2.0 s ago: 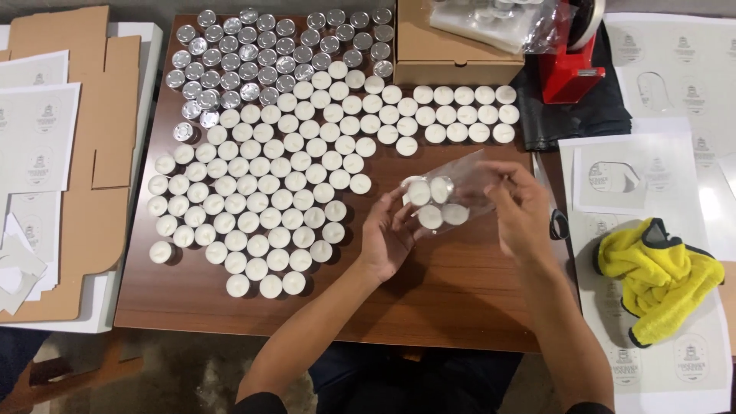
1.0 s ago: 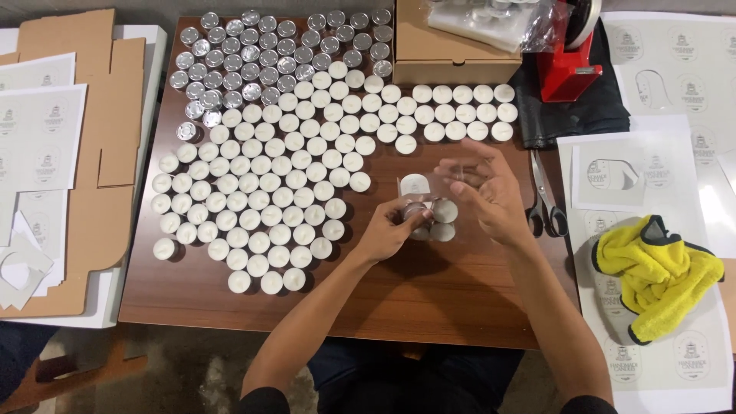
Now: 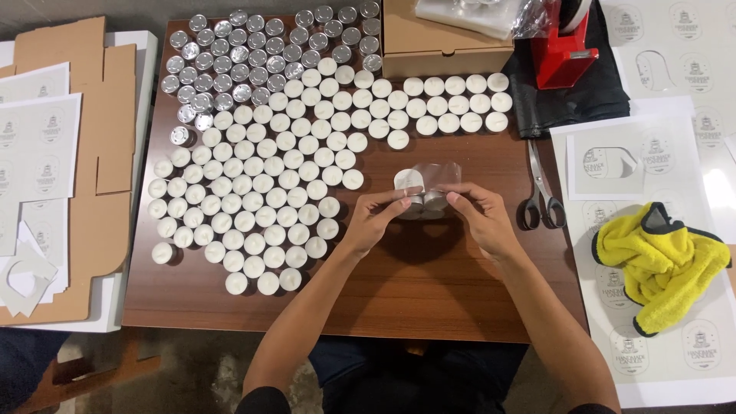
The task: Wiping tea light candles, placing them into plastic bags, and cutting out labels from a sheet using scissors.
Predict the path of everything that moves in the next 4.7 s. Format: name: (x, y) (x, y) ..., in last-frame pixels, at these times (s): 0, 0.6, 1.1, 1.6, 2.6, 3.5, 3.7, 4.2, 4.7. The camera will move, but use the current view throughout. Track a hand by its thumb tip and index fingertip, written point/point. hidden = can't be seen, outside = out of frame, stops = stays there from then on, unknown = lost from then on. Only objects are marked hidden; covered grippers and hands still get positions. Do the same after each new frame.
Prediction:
clear plastic bag of four tea lights: (429, 198) (399, 187) (414, 202) (431, 213) (429, 217) stops
cut-out printed paper label: (408, 182) (410, 182) (454, 193) (503, 159) (437, 187) (435, 209) (434, 210) (430, 218) (431, 219)
left hand: (413, 199)/(420, 188) (381, 190)/(393, 177) (403, 199)/(414, 190) (415, 212)/(430, 206) (421, 217)/(433, 212) (413, 208)/(429, 203) (410, 209)/(425, 203) (410, 208)/(426, 202) (412, 214)/(429, 203)
right hand: (448, 194)/(438, 188) (434, 201)/(424, 185) (451, 213)/(449, 175) (519, 152)/(523, 133) (440, 176)/(436, 163) (444, 195)/(444, 189) (440, 201)/(446, 198) (439, 208)/(442, 213) (433, 199)/(445, 203)

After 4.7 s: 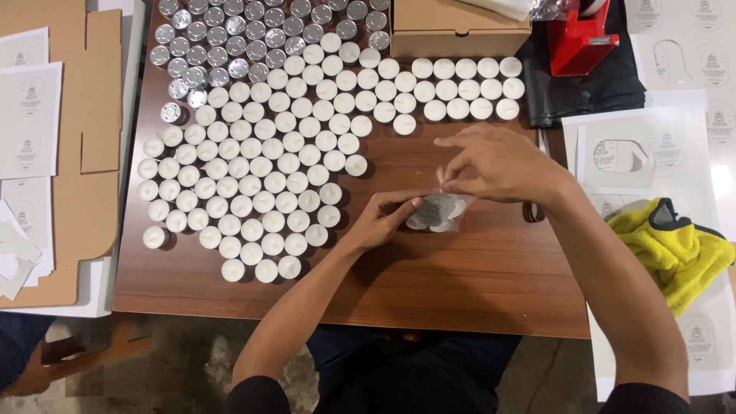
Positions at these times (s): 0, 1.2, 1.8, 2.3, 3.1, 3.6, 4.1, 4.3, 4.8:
clear plastic bag of four tea lights: (436, 212) (437, 219) (436, 224) (434, 221) (433, 221) (434, 210) (430, 195) (434, 192) (439, 195)
cut-out printed paper label: (438, 209) (432, 217) (433, 223) (431, 222) (430, 222) (430, 213) hidden hidden hidden
left hand: (419, 203)/(436, 193) (420, 207)/(435, 197) (420, 207)/(436, 197) (419, 209)/(434, 198) (420, 204)/(434, 191) (421, 197)/(435, 187) (415, 183)/(431, 176) (411, 184)/(429, 177) (424, 195)/(428, 184)
right hand: (442, 189)/(452, 193) (446, 209)/(450, 197) (445, 214)/(449, 198) (449, 217)/(455, 206) (449, 213)/(453, 203) (467, 159)/(470, 153) (455, 190)/(450, 185) stops

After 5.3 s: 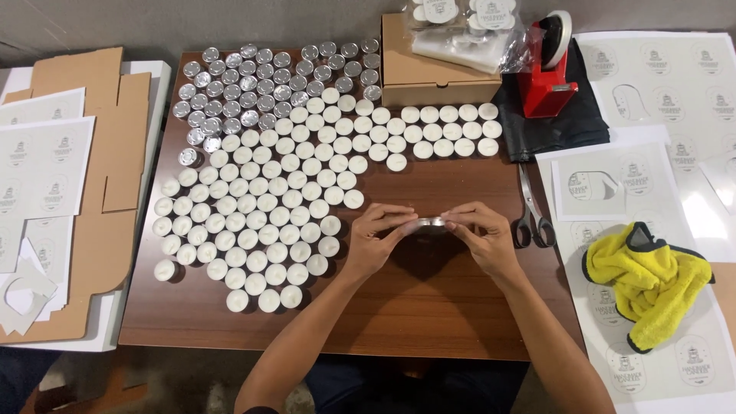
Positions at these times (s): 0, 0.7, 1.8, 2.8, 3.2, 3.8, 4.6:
left hand: (414, 224)/(418, 216) (408, 226)/(410, 223) (407, 234)/(406, 240) (414, 227)/(403, 201) (429, 237)/(423, 219) (425, 237)/(421, 223) (429, 244)/(428, 231)
right hand: (446, 222)/(444, 219) (454, 219)/(449, 225) (455, 225)/(467, 226) (443, 241)/(445, 229) (449, 223)/(446, 217) (457, 211)/(448, 209) (443, 222)/(441, 224)

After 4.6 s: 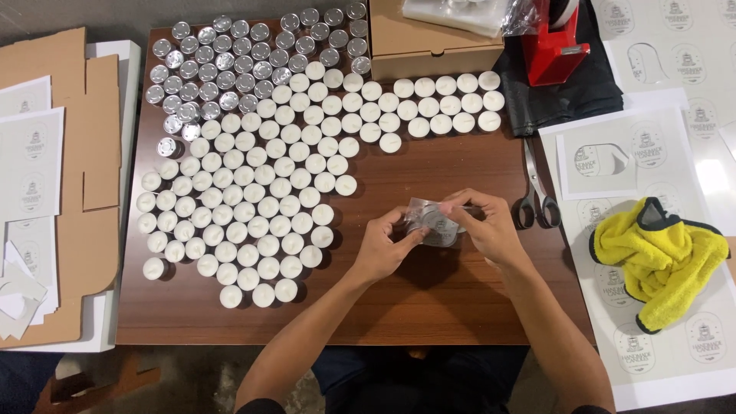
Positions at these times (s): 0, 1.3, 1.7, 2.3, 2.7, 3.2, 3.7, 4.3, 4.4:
clear plastic bag of four tea lights: (434, 223) (427, 206) (424, 208) (419, 205) (415, 200) stops
cut-out printed paper label: (436, 223) (429, 206) (425, 208) (420, 203) (416, 200) stops
left hand: (428, 231)/(427, 217) (416, 212)/(413, 198) (415, 212)/(410, 201) (418, 210)/(409, 198) (411, 206)/(406, 199) stops
right hand: (443, 207)/(440, 209) (445, 203)/(444, 193) (441, 207)/(441, 195) (431, 212)/(432, 191) (566, 92)/(563, 89) (575, 34)/(575, 45) (573, 40)/(590, 38) (587, 31)/(581, 35) (592, 30)/(582, 34)

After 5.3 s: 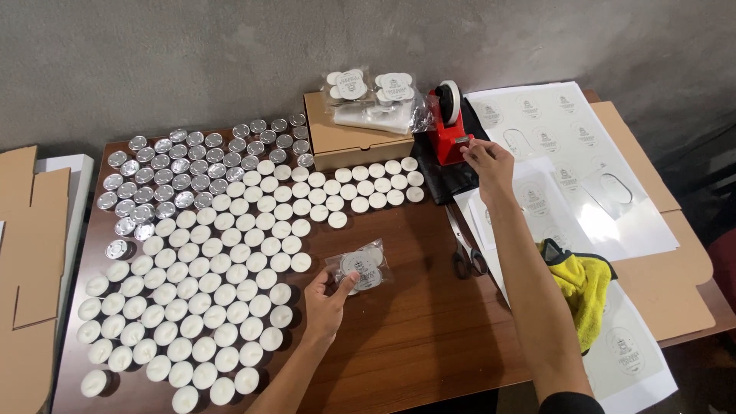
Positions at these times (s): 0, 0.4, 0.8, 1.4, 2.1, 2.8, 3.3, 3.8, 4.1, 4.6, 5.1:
clear plastic bag of four tea lights: (359, 268) (360, 268) (360, 269) (360, 268) (363, 268) (386, 293) (402, 304) (401, 309) (398, 311) (399, 312) (401, 317)
left hand: (357, 274)/(353, 268) (357, 275)/(352, 266) (361, 273)/(355, 269) (362, 273)/(355, 266) (362, 272)/(354, 263) (375, 300)/(380, 297) (389, 317)/(395, 313) (390, 326)/(400, 318) (390, 329)/(405, 320) (390, 327)/(400, 323) (393, 334)/(409, 325)
right hand: (471, 141)/(469, 143) (470, 147)/(467, 148) (467, 150)/(465, 146) (464, 149)/(459, 150) (473, 151)/(468, 153) (424, 256)/(417, 250) (413, 290)/(411, 292) (412, 293)/(408, 294) (406, 302)/(405, 301) (411, 304)/(413, 314) (405, 308)/(406, 308)

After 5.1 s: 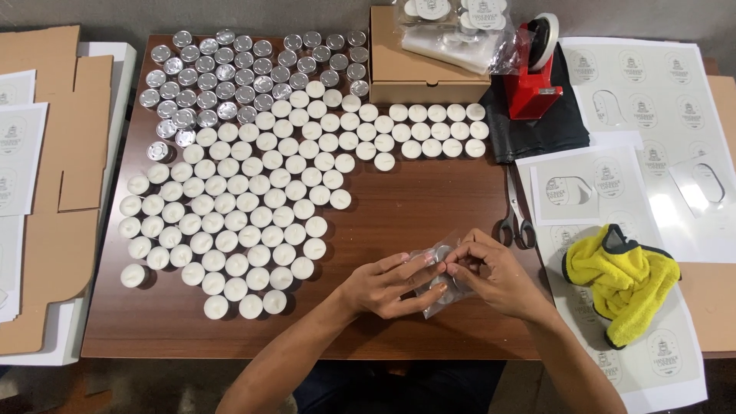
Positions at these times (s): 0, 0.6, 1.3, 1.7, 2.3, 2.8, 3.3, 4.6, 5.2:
clear plastic bag of four tea lights: (440, 277) (440, 281) (437, 282) (441, 279) (447, 271) (439, 244) (433, 219) (393, 69) (388, 68)
cut-out printed paper label: hidden hidden hidden hidden hidden (441, 243) (434, 218) (395, 67) (391, 68)
left hand: (431, 292)/(449, 287) (430, 298)/(450, 292) (423, 302)/(448, 295) (426, 295)/(443, 290) (428, 274)/(432, 260) (424, 249)/(419, 234) (395, 224)/(397, 214) (408, 249)/(411, 248) (408, 248)/(411, 245)
right hand: (445, 269)/(446, 268) (444, 276)/(442, 267) (449, 273)/(442, 264) (459, 304)/(448, 280) (451, 279)/(452, 262) (450, 247)/(450, 233) (448, 219)/(449, 204) (412, 59)/(430, 43) (378, 86)/(391, 58)

